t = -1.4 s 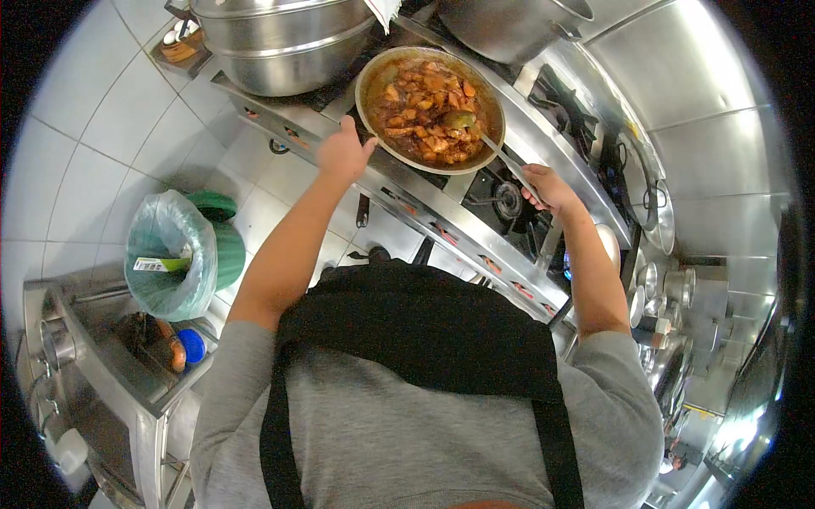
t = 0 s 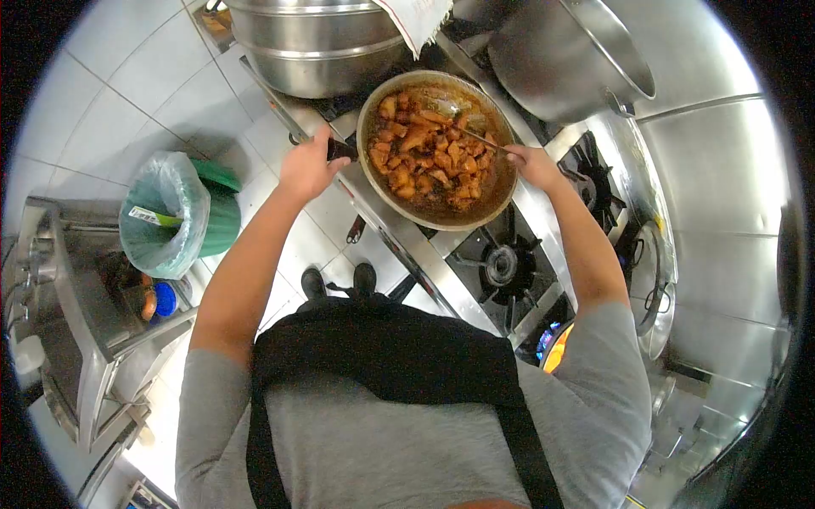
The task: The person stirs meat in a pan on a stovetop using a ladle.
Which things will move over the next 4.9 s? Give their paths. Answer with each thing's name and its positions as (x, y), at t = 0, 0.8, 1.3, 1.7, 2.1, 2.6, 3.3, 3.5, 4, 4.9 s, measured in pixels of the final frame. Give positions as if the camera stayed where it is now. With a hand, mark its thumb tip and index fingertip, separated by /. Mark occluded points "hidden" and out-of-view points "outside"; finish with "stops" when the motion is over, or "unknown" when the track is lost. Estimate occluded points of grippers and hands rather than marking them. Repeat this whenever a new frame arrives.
large frying pan of meat: (437, 150) (427, 157) (428, 154) (432, 154) (430, 159) (419, 160) (419, 159) (418, 159) (420, 161) (432, 160)
long metal ladle spoon: (479, 137) (464, 228) (530, 173) (486, 167) (455, 207) (427, 238) (430, 190) (430, 198) (421, 160) (481, 216)
left hand: (345, 162)/(325, 140) (350, 175)/(330, 152) (350, 179)/(331, 156) (352, 177)/(331, 157) (357, 188)/(332, 165) (356, 191)/(336, 168) (355, 194)/(336, 170) (355, 193)/(336, 170) (356, 191)/(336, 168) (346, 177)/(337, 149)
right hand: (508, 156)/(503, 145) (484, 268)/(486, 253) (563, 208)/(559, 197) (503, 183)/(498, 169) (462, 265)/(468, 241) (439, 287)/(442, 271) (459, 227)/(455, 217) (459, 253)/(460, 234) (440, 197)/(446, 185) (499, 256)/(505, 237)

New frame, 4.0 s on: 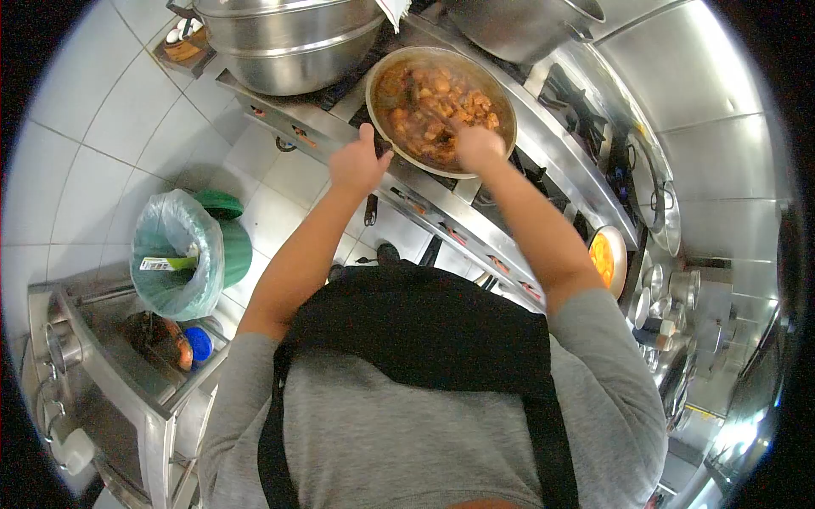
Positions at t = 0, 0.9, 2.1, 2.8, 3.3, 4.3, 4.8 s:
long metal ladle spoon: (436, 115) (497, 152) (468, 133) (488, 154) (448, 137) (512, 142) (502, 123)
left hand: (390, 153)/(366, 137) (376, 143)/(360, 121) (381, 149)/(358, 133) (393, 164)/(374, 142) (391, 161)/(369, 140) (373, 150)/(354, 128) (373, 148)/(358, 128)
right hand: (463, 141)/(462, 131) (523, 181)/(522, 165) (504, 169)/(499, 150) (505, 186)/(504, 171) (492, 168)/(472, 148) (545, 169)/(541, 159) (528, 136)/(523, 135)

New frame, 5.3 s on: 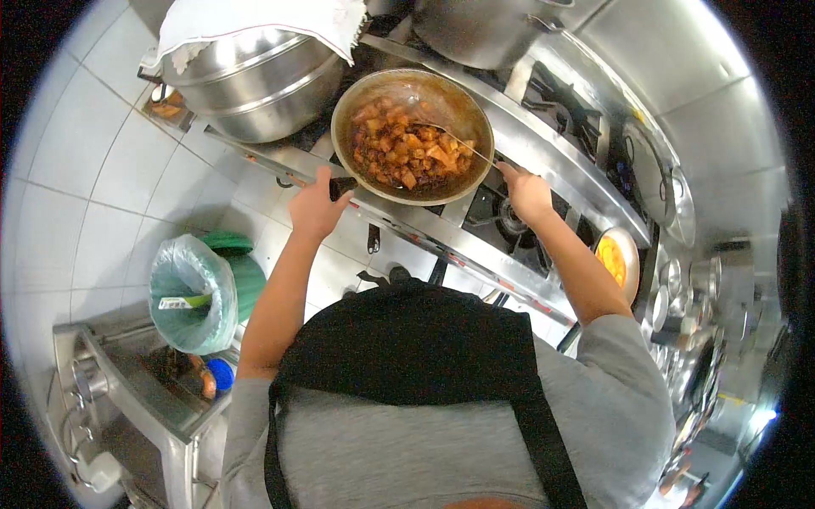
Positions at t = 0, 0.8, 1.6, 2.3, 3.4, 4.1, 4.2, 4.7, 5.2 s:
long metal ladle spoon: (466, 146) (468, 190) (414, 152) (486, 167) (504, 165) (483, 187) (473, 183) (403, 163) (475, 152)
left hand: (349, 194)/(327, 179) (368, 208)/(344, 187) (363, 208)/(349, 185) (352, 206)/(334, 180) unknown
right hand: (513, 179)/(502, 165) (496, 232)/(496, 223) (446, 175)/(439, 165) (509, 196)/(505, 195) (537, 215)/(523, 208) (515, 226)/(511, 208) (500, 217)/(496, 203) (454, 187)/(442, 172) (523, 179)/(515, 163)

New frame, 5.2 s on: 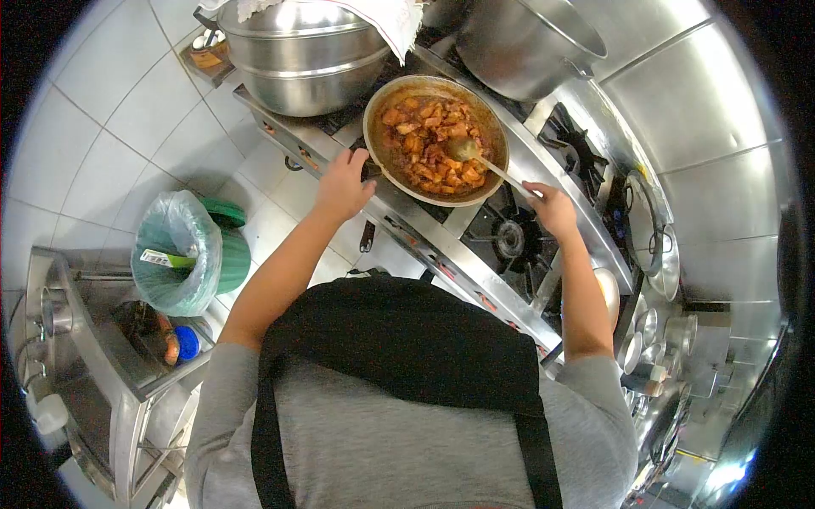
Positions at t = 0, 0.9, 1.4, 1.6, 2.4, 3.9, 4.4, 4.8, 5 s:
long metal ladle spoon: (493, 168) (513, 118) (481, 145) (474, 168) (467, 184) (464, 189) (468, 173) (472, 150) (476, 135)
left hand: (370, 180)/(365, 157) (356, 170)/(350, 147) (357, 165)/(350, 143) (358, 168)/(351, 147) (371, 185)/(368, 159) (356, 179)/(359, 149) (365, 194)/(364, 167) (367, 198)/(364, 170) (375, 201)/(370, 176)
right hand: (531, 201)/(527, 185) (546, 139)/(541, 135) (506, 168)/(498, 151) (502, 214)/(499, 193) (488, 219)/(490, 210) (483, 221)/(485, 209) (478, 203)/(478, 195) (479, 174)/(476, 165) (491, 167)/(488, 153)

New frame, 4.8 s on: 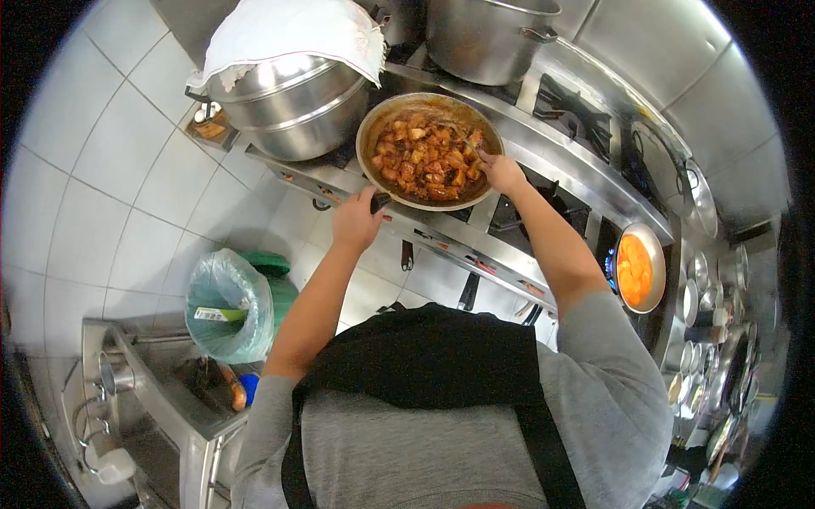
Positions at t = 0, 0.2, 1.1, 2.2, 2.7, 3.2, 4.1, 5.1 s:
long metal ladle spoon: (469, 144) (464, 128) (501, 175) (495, 141) (502, 163) (481, 138) (492, 164) (540, 169)
left hand: (381, 212)/(372, 188) (389, 213)/(378, 192) (411, 221)/(397, 195) (413, 232)/(405, 204) (406, 234)/(392, 208) (368, 354)/(346, 343) (379, 415)/(370, 410) (339, 411)/(319, 401)
right hand: (481, 164)/(478, 156) (487, 153)/(482, 141) (530, 202)/(524, 187) (511, 161)/(506, 156) (528, 183)/(519, 171) (514, 157)/(504, 147) (513, 181)/(506, 170) (556, 204)/(556, 184)

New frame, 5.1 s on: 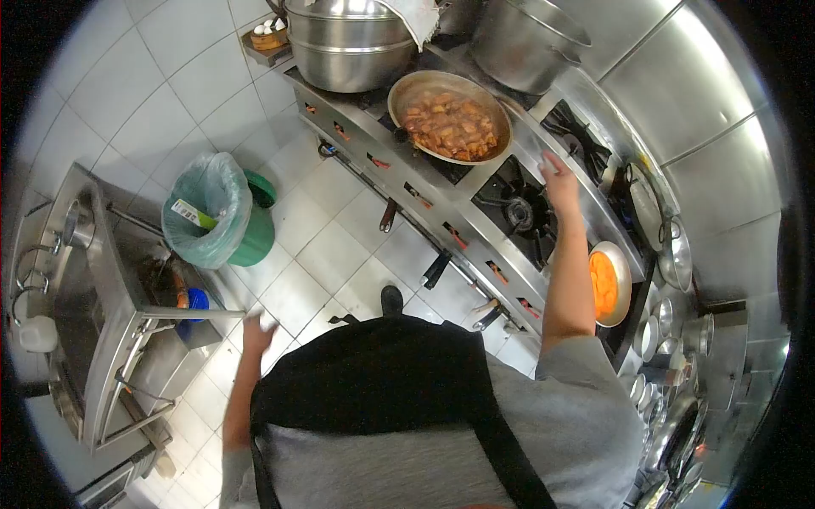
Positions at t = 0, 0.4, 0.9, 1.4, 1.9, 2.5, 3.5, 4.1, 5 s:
long metal ladle spoon: (532, 134) (495, 146) (519, 138) (385, 155) (370, 199) (322, 227) (528, 177) (514, 175) (448, 169)
left hand: (277, 325)/(260, 311) (407, 153)/(408, 125) (409, 130)/(409, 103) (275, 101)/(353, 104) (187, 506)/(242, 426) (168, 295)/(167, 294) (404, 139)/(406, 117) (378, 107)/(384, 94) (367, 104)/(376, 86)
right hand: (539, 165)/(543, 152) (510, 183)/(512, 175) (522, 180)/(517, 169) (420, 207)/(403, 211) (393, 253)/(380, 252) (334, 279)/(336, 275) (522, 234)/(518, 224) (505, 224)/(508, 215) (418, 224)/(429, 216)

